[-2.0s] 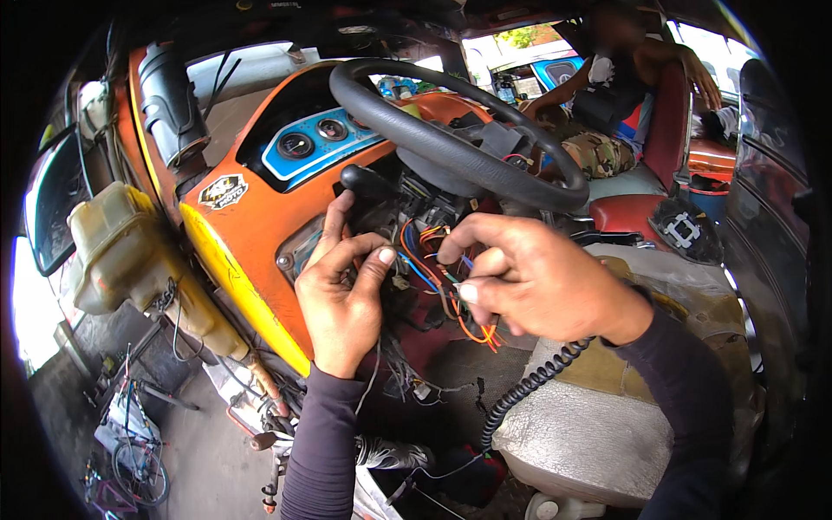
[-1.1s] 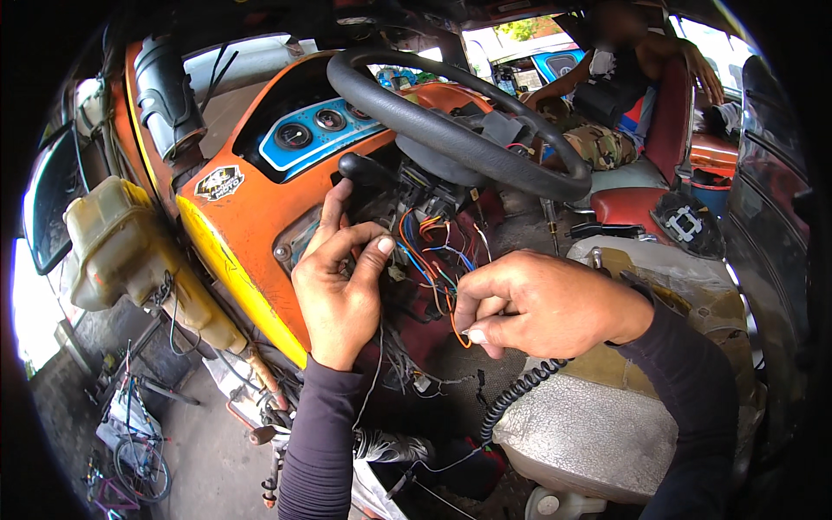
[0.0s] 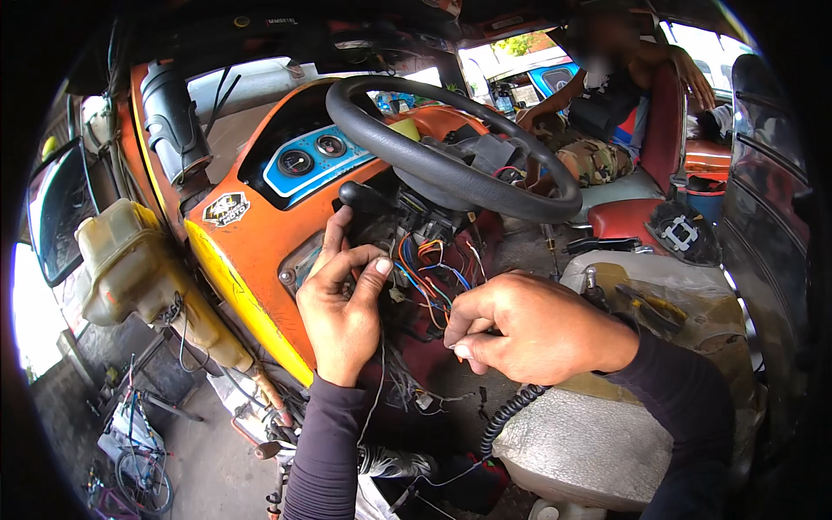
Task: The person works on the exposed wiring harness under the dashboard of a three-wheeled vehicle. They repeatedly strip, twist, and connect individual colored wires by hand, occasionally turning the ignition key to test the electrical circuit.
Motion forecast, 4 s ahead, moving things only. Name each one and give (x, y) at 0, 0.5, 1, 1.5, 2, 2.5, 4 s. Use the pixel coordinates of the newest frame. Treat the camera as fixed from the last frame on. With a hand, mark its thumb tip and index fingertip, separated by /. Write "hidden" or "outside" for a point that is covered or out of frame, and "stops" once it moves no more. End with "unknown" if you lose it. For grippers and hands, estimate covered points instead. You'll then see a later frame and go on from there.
multicolored wiring harness: (429, 277) (418, 278) (434, 346) (435, 337) (433, 341) (432, 323) (435, 324)
test probe with black coiled cord: (515, 404) (521, 399) (482, 400) (478, 386) (484, 416) (487, 419) (483, 428)
thin gray lead wire: (378, 390) (371, 395) (423, 482) (437, 477) (439, 484) stops
left hand: (383, 264)/(378, 254) (374, 267)/(372, 254) (382, 349)/(377, 342) (387, 369)/(383, 362) (390, 374)/(385, 368) stops
right hand: (470, 345)/(463, 348) (468, 332)/(453, 329) (355, 220)/(364, 199) (357, 199)/(356, 187) (404, 304)/(395, 275) (466, 374)/(457, 359) (466, 371)/(451, 360)

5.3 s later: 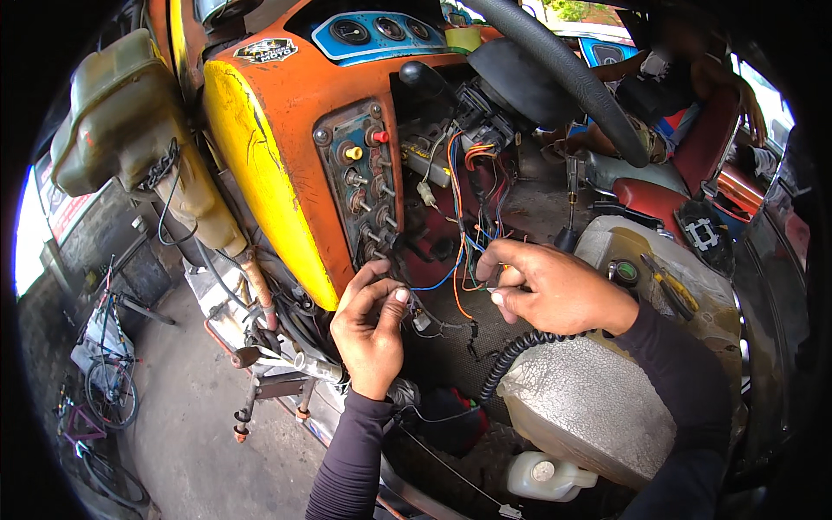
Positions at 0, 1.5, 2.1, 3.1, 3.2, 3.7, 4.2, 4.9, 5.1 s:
test probe with black coiled cord: (514, 350) (519, 346) (526, 336) (523, 338) stops
right hand: (500, 296)/(490, 282) (509, 291)/(507, 287) (522, 257)/(514, 254) (521, 264)/(512, 261) stops

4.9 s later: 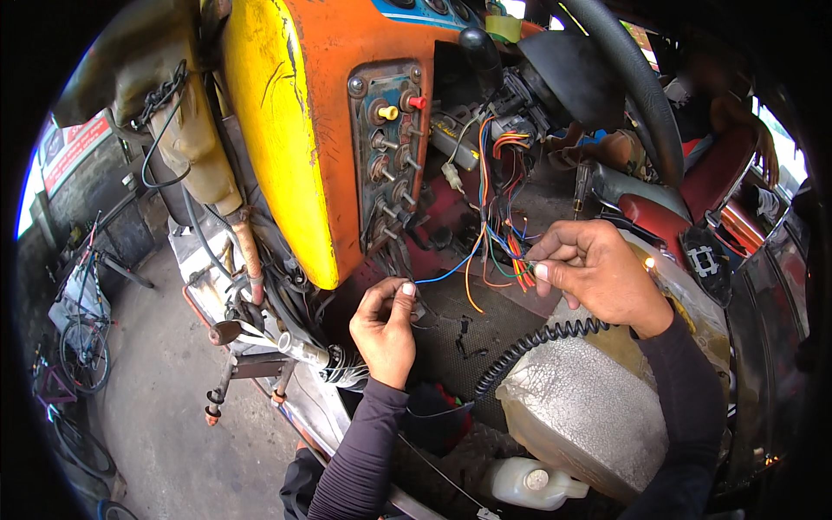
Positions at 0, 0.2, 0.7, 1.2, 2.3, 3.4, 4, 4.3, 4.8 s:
multicolored wiring harness: (491, 227) (494, 227) (502, 230) (504, 233) (500, 228) (503, 204) (525, 185) stops
test probe with black coiled cord: (529, 342) (530, 342) (531, 341) (548, 332) (544, 336) (559, 336) (582, 329) stops
black switch stalk: (478, 51) (478, 51) (478, 51) (478, 51) (478, 51) (477, 49) (498, 41) (502, 40) (514, 37)
thin gray lead wire: (437, 413) (437, 414) hidden hidden hidden (389, 321) (418, 327) (422, 322) (427, 311)
left hand: (409, 288)/(408, 286) (412, 287)/(410, 282) (448, 310)/(457, 308) (504, 313)/(520, 310) (466, 307)/(473, 309) (438, 138)/(450, 118) (470, 132)/(475, 119) (474, 129)/(472, 116) (482, 120)/(482, 111)
right hand: (542, 272)/(533, 265) (542, 270)/(535, 265) (544, 265)/(535, 260) (549, 261)/(540, 257) (541, 265)/(536, 264) (554, 253)/(542, 249) (562, 241)/(552, 236) (568, 238)/(557, 235) (569, 236)/(556, 233)

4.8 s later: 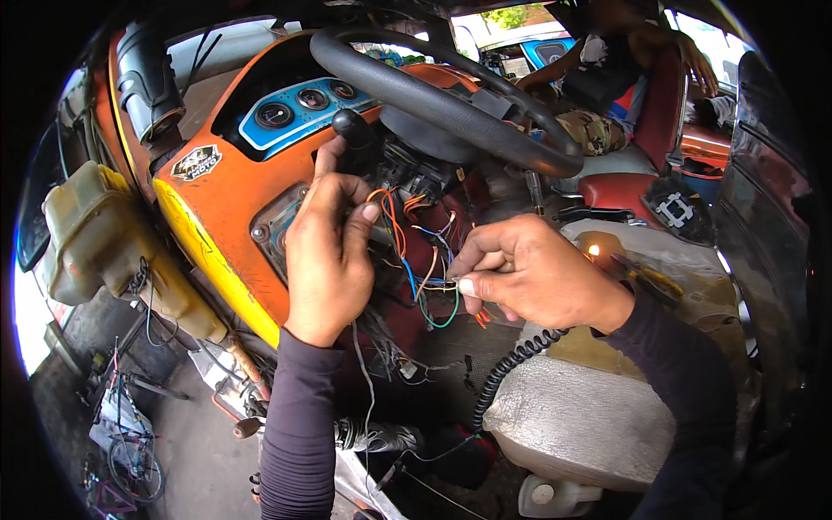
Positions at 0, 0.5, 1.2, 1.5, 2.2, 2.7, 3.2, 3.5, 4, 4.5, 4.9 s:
multicolored wiring harness: (413, 250) (410, 255) (412, 252) (410, 251) (407, 258) (408, 263) (406, 265) (406, 265) (407, 264) (408, 264) (435, 268)
test probe with black coiled cord: (508, 361) (507, 360) (505, 363) (502, 364) (498, 372) (495, 374) (492, 375) (493, 375) (491, 375) (486, 383) (477, 411)
black switch stalk: (354, 129) (342, 141) (351, 131) (342, 140) stops
thin gray lead wire: (368, 382) (351, 391) (368, 388) (364, 393) (358, 405) (361, 415) (363, 417) (363, 417) (365, 416) (369, 414) (409, 449)
left hand: (362, 213)/(357, 207) (361, 216)/(355, 210) (365, 214)/(358, 207) (360, 224)/(354, 215) (362, 238)/(354, 230) (364, 261)/(356, 251) (363, 264)/(357, 256) (367, 266)/(358, 259) (365, 266)/(360, 258) (370, 262)/(366, 255) (380, 344)/(385, 348)
right hand: (471, 280)/(461, 282) (470, 281)/(461, 282) (469, 281)/(456, 270) (464, 283)/(437, 220) (458, 293)/(447, 269) (451, 313)/(436, 299) (452, 306)/(442, 300) (452, 305)/(441, 300) (449, 308)/(447, 304) (447, 312)/(443, 311) (450, 358)/(443, 345)

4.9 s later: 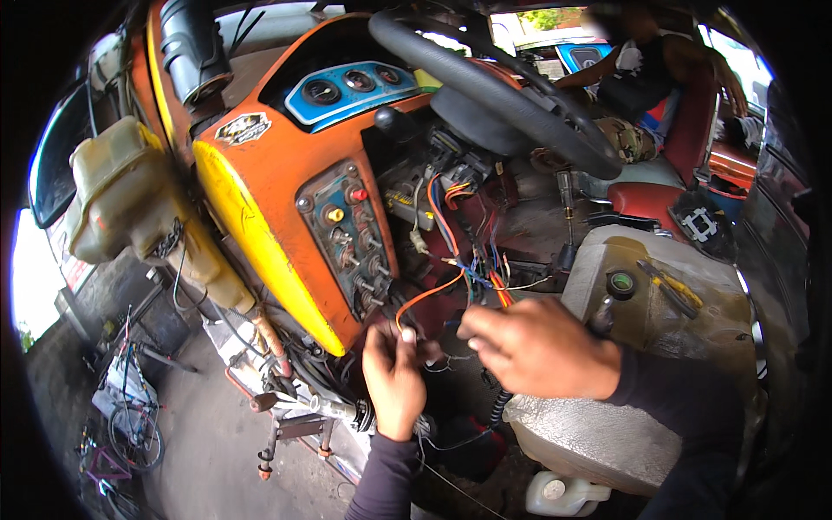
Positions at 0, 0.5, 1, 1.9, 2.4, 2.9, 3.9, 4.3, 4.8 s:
multicolored wiring harness: (468, 257) (478, 261) (467, 258) (457, 269) (455, 274) stops
test probe with black coiled cord: (502, 400) (507, 394) (498, 384) (483, 396) (487, 377) (509, 334) (496, 381) (495, 382) (479, 397)
black switch stalk: (397, 125) (397, 125) (397, 125) (397, 125) (397, 125) (391, 124) (380, 139) stops
thin gray lead wire: (426, 435) (472, 399) (456, 379) (375, 441) (366, 443) (358, 459) (448, 394) (448, 391) hidden
left hand: (408, 328)/(412, 332) (423, 328)/(431, 319) (426, 314)/(434, 307) (445, 324)/(448, 320) (439, 331)/(442, 327) (438, 334)/(443, 333) stops
right hand: (479, 346)/(474, 332) (480, 325)/(474, 314) (479, 325)/(470, 316) (483, 347)/(474, 330) (479, 280)/(455, 229) (413, 160)/(394, 95) (500, 328)/(485, 309) (497, 332)/(492, 317) (492, 362)/(475, 334)

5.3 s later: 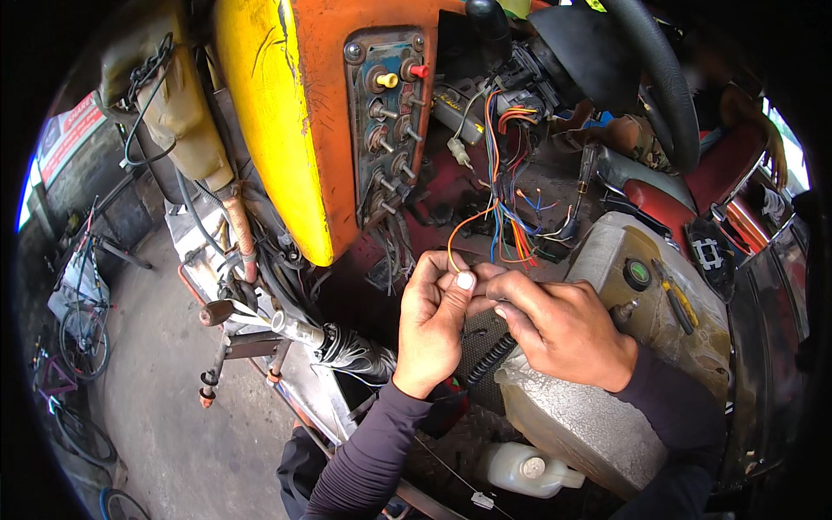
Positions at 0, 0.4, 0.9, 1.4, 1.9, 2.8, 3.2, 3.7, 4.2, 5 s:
test probe with black coiled cord: (491, 356) (520, 328) (522, 329) (513, 330) (507, 334) (499, 346) (496, 344) (518, 319) (504, 333) (491, 349)
left hand: (465, 272)/(467, 269) (457, 272)/(462, 273) (463, 274)/(465, 273) (467, 276)/(469, 276) (465, 275)/(470, 275) (460, 280)/(467, 275) (461, 272)/(472, 274) (443, 265)/(456, 264) (429, 265)/(443, 264) (440, 268)/(453, 266)
right hand: (507, 317)/(492, 279) (556, 259)/(553, 243) (535, 259)/(531, 246) (537, 238)/(532, 232) (503, 255)/(492, 248) (493, 278)/(480, 268) (492, 272)/(479, 260) (595, 216)/(573, 237) (523, 280)/(520, 256) (512, 288)/(497, 264)

